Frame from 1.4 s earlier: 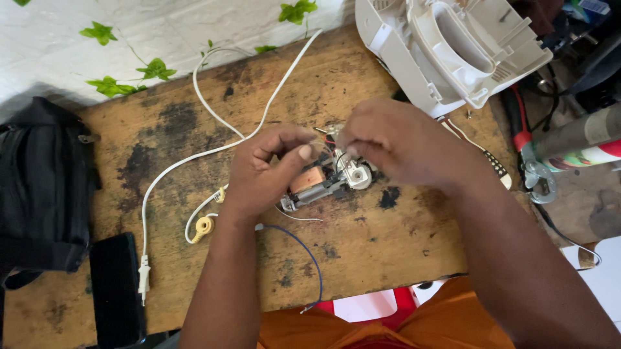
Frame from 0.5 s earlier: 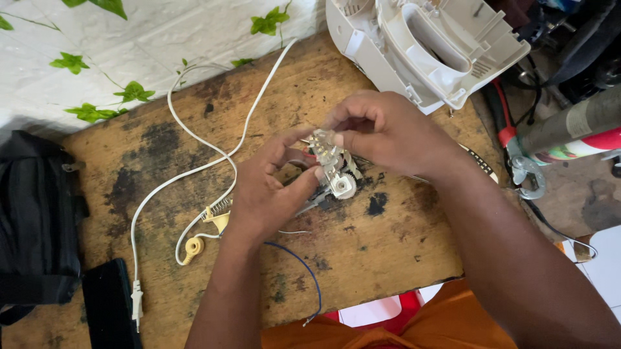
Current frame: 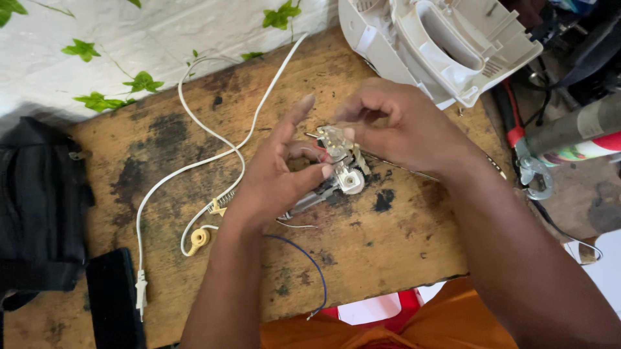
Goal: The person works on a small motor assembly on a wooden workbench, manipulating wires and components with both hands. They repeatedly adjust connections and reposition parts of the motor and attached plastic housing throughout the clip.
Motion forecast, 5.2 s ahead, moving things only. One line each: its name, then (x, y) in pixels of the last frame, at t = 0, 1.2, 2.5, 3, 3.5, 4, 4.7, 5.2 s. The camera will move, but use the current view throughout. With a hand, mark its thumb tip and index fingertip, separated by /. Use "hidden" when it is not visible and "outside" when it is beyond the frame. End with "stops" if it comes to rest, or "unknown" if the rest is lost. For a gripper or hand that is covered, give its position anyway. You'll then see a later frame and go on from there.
small metal motor with copper coil: (330, 187) (321, 189) (321, 188) (321, 186) (316, 187) stops
clear plastic switch with yellow lever: (335, 141) (327, 136) (329, 140) (330, 138) (322, 139) (327, 140) (333, 131) (332, 128)
left hand: (333, 168)/(311, 98) (324, 161)/(335, 136) (327, 167)/(325, 127) (323, 162)/(324, 128) (315, 147)/(317, 122) (319, 146)/(324, 127) (326, 143)/(324, 108) (322, 144)/(327, 118)
right hand: (346, 132)/(338, 125) (336, 154)/(337, 154) (341, 145)/(339, 147) (351, 144)/(337, 137) (344, 152)/(341, 155) (353, 155)/(336, 158) (353, 160)/(343, 158) (352, 156)/(343, 150)

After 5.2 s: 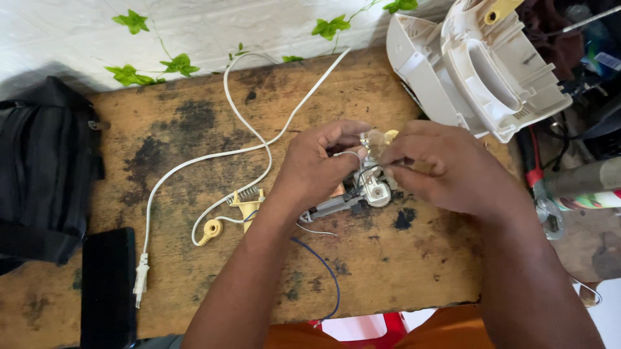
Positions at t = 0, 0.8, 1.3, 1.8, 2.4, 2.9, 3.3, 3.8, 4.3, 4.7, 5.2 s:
clear plastic switch with yellow lever: (375, 142) (371, 142) (367, 147) stops
right hand: (392, 171)/(383, 164) (380, 162)/(380, 165) (380, 160)/(371, 162) (362, 156)/(368, 159) (361, 155)/(366, 160) (381, 160)/(375, 160) (381, 156)/(375, 163) (377, 157)/(376, 156) (385, 164)/(376, 155) (376, 171)/(369, 163) (366, 158)/(372, 161)

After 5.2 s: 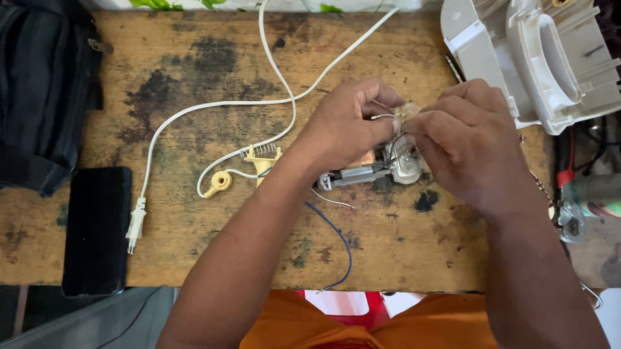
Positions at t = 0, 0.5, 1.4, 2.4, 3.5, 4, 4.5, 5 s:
left hand: (395, 126)/(401, 107) (395, 132)/(398, 114) (401, 118)/(415, 103) (399, 125)/(408, 116) stops
right hand: (409, 126)/(414, 131) (409, 125)/(412, 134) (404, 119)/(406, 132) (421, 119)/(413, 125) (424, 123)/(423, 117) (408, 127)/(412, 126) (411, 133)/(411, 128) (406, 128)/(411, 124)

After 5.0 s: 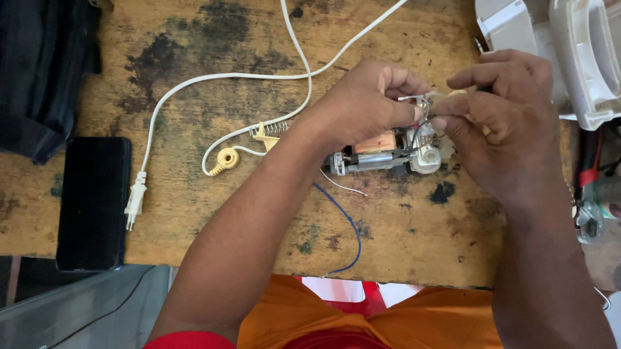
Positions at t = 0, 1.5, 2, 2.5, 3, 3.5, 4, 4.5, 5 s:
right hand: (433, 112)/(438, 107) (439, 109)/(435, 112) (440, 110)/(438, 115) (438, 107)/(439, 116) (442, 110)/(436, 119) (436, 111)/(439, 115) (449, 117)/(440, 117) (453, 108)/(437, 105) (448, 117)/(441, 123)

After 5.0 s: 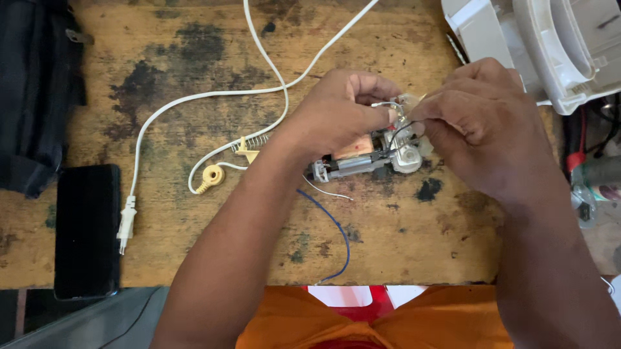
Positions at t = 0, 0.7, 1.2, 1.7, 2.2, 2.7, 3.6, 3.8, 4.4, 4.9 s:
right hand: (422, 116)/(415, 122) (415, 115)/(414, 110) (414, 112)/(412, 114) (413, 110)/(407, 112) (413, 116)/(412, 114) (413, 111)/(404, 117) (410, 117)/(415, 119) (409, 113)/(407, 113) (423, 120)/(413, 116) (421, 105)/(415, 110)

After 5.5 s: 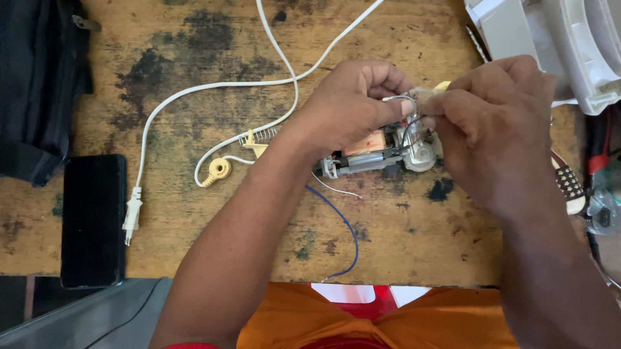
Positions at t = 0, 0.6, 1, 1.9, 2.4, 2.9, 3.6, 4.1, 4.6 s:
clear plastic switch with yellow lever: (422, 97) (423, 95) (423, 96) (426, 87) (434, 99) (436, 97) (426, 82) (440, 99) (445, 112)
left hand: (411, 108)/(415, 100) (412, 107)/(415, 96) (409, 109)/(410, 94) (408, 105)/(405, 83) (409, 110)/(408, 89) (413, 111)/(408, 90) (415, 101)/(405, 84) (420, 111)/(413, 92) (423, 109)/(420, 89)
right hand: (428, 106)/(424, 110) (437, 119)/(427, 101) (428, 112)/(431, 109) (433, 131)/(429, 139) (433, 126)/(447, 121) (432, 128)/(447, 124) (431, 130)/(448, 122) (429, 128)/(442, 121) (431, 128)/(471, 118)

